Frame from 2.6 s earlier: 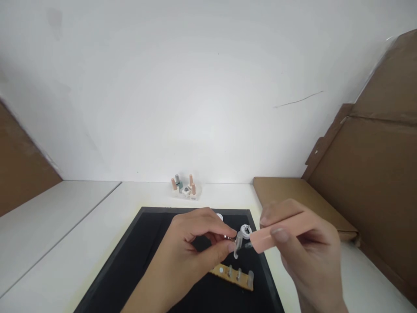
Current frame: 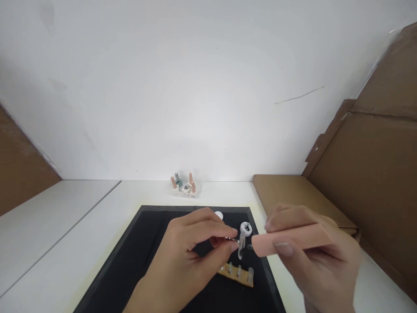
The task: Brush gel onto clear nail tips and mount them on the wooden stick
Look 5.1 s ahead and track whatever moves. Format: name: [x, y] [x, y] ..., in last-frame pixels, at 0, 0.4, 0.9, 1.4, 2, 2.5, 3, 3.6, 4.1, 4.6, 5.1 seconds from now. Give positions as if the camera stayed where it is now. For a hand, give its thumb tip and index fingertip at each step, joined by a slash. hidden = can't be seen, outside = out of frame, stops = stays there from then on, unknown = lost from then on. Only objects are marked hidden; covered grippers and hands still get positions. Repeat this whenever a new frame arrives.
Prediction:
pink-handled gel brush: [285, 241] [283, 242] [283, 242] [282, 242] [284, 237] [278, 234] [275, 235] [276, 239] [273, 239] [276, 237] [277, 232]
clear nail tip on a metal holder: [241, 244] [241, 243] [242, 244] [243, 248] [241, 255] [242, 246] [243, 244] [245, 245] [246, 245] [246, 245] [247, 251]
left hand: [230, 238]/[244, 240] [227, 237]/[242, 238] [228, 237]/[243, 241] [228, 241]/[244, 248] [225, 243]/[243, 251] [225, 236]/[241, 242] [227, 234]/[244, 238] [229, 234]/[243, 241] [230, 236]/[243, 246] stops
right hand: [275, 233]/[276, 250] [276, 237]/[276, 250] [273, 236]/[277, 251] [270, 232]/[275, 252] [268, 226]/[274, 247] [259, 219]/[278, 260] [256, 222]/[277, 260] [253, 225]/[268, 257] [251, 227]/[266, 259] [254, 224]/[273, 254] [259, 220]/[278, 251]

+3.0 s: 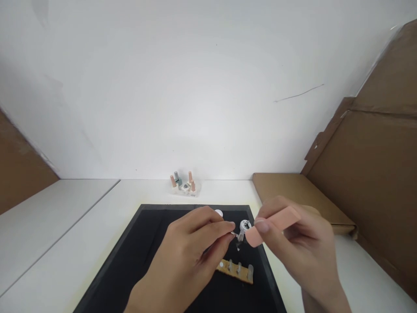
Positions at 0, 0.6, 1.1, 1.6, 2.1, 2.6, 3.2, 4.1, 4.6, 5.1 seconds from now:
pink-handled gel brush: [270, 227] [270, 230] [267, 231] [270, 228] [272, 224] [275, 218] [252, 195] [252, 218] [250, 217] [249, 202]
clear nail tip on a metal holder: [240, 237] [241, 238] [243, 238] [242, 238] [243, 244] [242, 246] [224, 224] [220, 205] [220, 204] [215, 207]
left hand: [224, 228]/[240, 232] [226, 228]/[240, 234] [227, 229]/[240, 239] [228, 231]/[241, 236] [228, 234]/[239, 239] [226, 234]/[238, 240] [222, 225]/[230, 223] [221, 211]/[224, 214] [220, 211]/[224, 210] [215, 213]/[218, 219]
right hand: [251, 215]/[271, 251] [248, 217]/[263, 247] [247, 219]/[261, 250] [250, 216]/[268, 245] [255, 213]/[272, 242] [256, 206]/[264, 229] [247, 197]/[253, 209] [247, 221]/[248, 219] [243, 222]/[244, 219] [245, 200]/[241, 206]

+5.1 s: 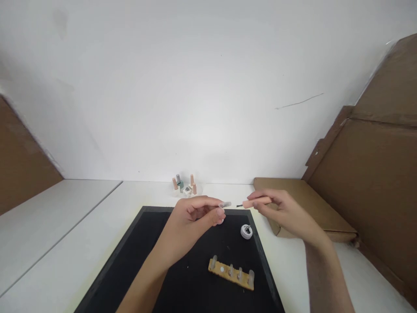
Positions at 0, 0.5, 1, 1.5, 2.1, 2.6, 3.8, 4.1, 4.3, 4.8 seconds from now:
pink-handled gel brush: [254, 203] [289, 219] [288, 223] [287, 223] [288, 223] [287, 220] [290, 225] [294, 226] [292, 225] [297, 225]
clear nail tip on a metal holder: [225, 204] [226, 213] [231, 213] [232, 213] [230, 218] [230, 222] [234, 219] [230, 218] [230, 216] [227, 214]
left hand: [226, 210]/[229, 215] [228, 219]/[232, 223] [233, 219]/[236, 223] [233, 222]/[236, 223] [230, 220]/[233, 225] [231, 225]/[235, 234] [228, 218]/[238, 220] [223, 218]/[237, 219] [227, 220]/[237, 225] [225, 217]/[228, 218]
right hand: [251, 200]/[247, 206] [282, 222]/[276, 214] [282, 228]/[269, 221] [271, 225]/[270, 221] [281, 227]/[279, 229] [274, 218]/[272, 222] [278, 228]/[275, 226] [280, 227]/[274, 222] [282, 229]/[275, 224] [285, 229]/[272, 226]

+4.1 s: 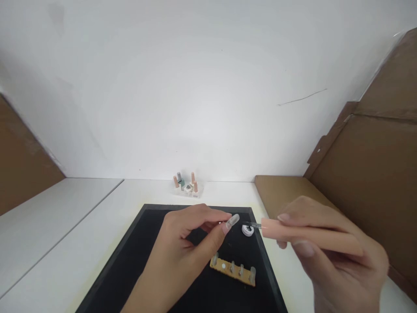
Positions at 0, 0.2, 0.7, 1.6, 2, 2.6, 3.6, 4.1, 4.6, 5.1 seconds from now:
pink-handled gel brush: [303, 236] [301, 234] [307, 237] [303, 236] [295, 233] [287, 230] [301, 235] [309, 239] [310, 238] [303, 238]
clear nail tip on a metal holder: [231, 222] [231, 220] [228, 219] [231, 214] [236, 220] [238, 219] [228, 223] [228, 230] [229, 243] [227, 243]
left hand: [224, 222]/[239, 223] [228, 224]/[238, 230] [226, 222]/[230, 223] [229, 218]/[234, 223] [236, 223]/[244, 236] [230, 221]/[242, 225] [229, 226]/[233, 230] [225, 229]/[237, 232] [218, 228]/[235, 233] [206, 228]/[227, 230]
right hand: [286, 236]/[280, 231] [289, 238]/[281, 233] [293, 240]/[279, 236] [289, 239]/[280, 233] [278, 235]/[272, 230] [273, 233]/[267, 230] [286, 234]/[278, 231] [302, 247]/[288, 248] [314, 252]/[296, 246] [301, 244]/[286, 244]

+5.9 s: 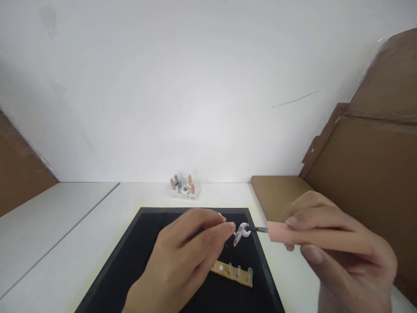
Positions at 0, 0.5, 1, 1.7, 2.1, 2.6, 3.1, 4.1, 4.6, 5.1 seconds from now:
pink-handled gel brush: [309, 237] [307, 236] [285, 205] [264, 216] [260, 221] [254, 223] [253, 221] [310, 227] [302, 230] [302, 231]
clear nail tip on a metal holder: [238, 237] [251, 238] [252, 241] [247, 236] [243, 231] [242, 231] [243, 231] [238, 227] [245, 228] [247, 229]
left hand: [214, 229]/[234, 231] [227, 230]/[245, 235] [229, 231]/[247, 234] [225, 231]/[246, 235] [226, 225]/[240, 227] [226, 226]/[240, 226] [226, 226]/[240, 225] [219, 221]/[235, 224] [225, 225]/[244, 228] [226, 225]/[243, 228]
right hand: [300, 242]/[290, 238] [285, 236]/[284, 236] [276, 204]/[279, 220] [261, 221]/[265, 230] [254, 223]/[259, 226] [250, 228]/[250, 225] [247, 228]/[248, 225] [295, 228]/[294, 238] [281, 231]/[285, 237] [281, 229]/[285, 236]

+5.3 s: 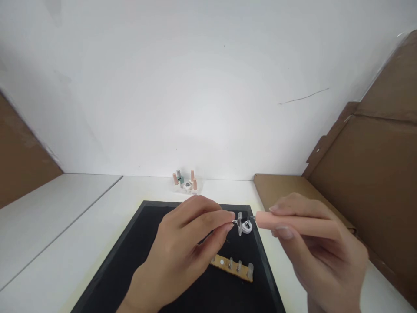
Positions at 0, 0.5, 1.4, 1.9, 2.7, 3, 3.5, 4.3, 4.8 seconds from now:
pink-handled gel brush: [290, 224] [299, 229] [293, 234] [294, 234] [290, 228] [297, 224] [294, 223] [296, 232] [287, 241]
clear nail tip on a metal holder: [239, 223] [238, 223] [239, 219] [239, 219] [241, 226] [239, 228] [240, 229] [238, 219] [242, 215]
left hand: [221, 218]/[236, 220] [220, 217]/[234, 217] [221, 213]/[234, 213] [221, 214]/[233, 214] [222, 218]/[239, 221] [221, 220]/[238, 223] [223, 221]/[239, 224] [221, 216]/[236, 218] [225, 210]/[237, 210]
right hand: [270, 225]/[271, 228] [278, 232]/[275, 230] [269, 229]/[265, 227] [273, 229]/[266, 226] [273, 231]/[268, 232] [278, 228]/[280, 228] [274, 227]/[274, 224] [274, 237]/[271, 233] [271, 249]/[263, 239]

